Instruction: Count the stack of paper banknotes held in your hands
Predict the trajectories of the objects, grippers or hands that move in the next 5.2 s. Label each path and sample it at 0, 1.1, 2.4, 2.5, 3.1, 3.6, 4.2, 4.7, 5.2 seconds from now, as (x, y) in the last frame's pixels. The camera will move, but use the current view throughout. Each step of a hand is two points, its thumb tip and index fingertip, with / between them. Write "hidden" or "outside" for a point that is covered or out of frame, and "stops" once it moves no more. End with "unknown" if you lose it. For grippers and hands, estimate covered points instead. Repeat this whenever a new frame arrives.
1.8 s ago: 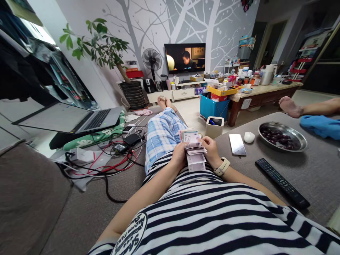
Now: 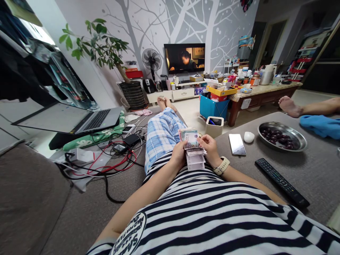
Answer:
right hand: (197, 138)/(201, 143) (198, 138)/(198, 143) (197, 137)/(202, 145) (197, 138)/(203, 145) (199, 136)/(201, 144) (199, 136)/(200, 143) (204, 134)/(199, 144) (199, 136)/(202, 143) (201, 137)/(201, 144)

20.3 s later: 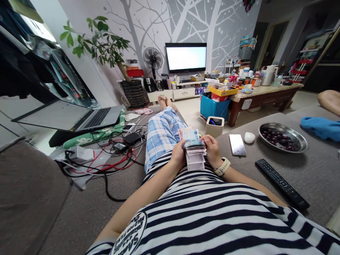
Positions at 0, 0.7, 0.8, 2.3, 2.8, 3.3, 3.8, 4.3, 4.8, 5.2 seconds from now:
right hand: (204, 135)/(201, 143) (197, 138)/(202, 144) (198, 138)/(201, 144) (199, 138)/(200, 142) (199, 138)/(201, 143) (201, 137)/(201, 143) (196, 140)/(201, 145) (197, 139)/(203, 145) stops

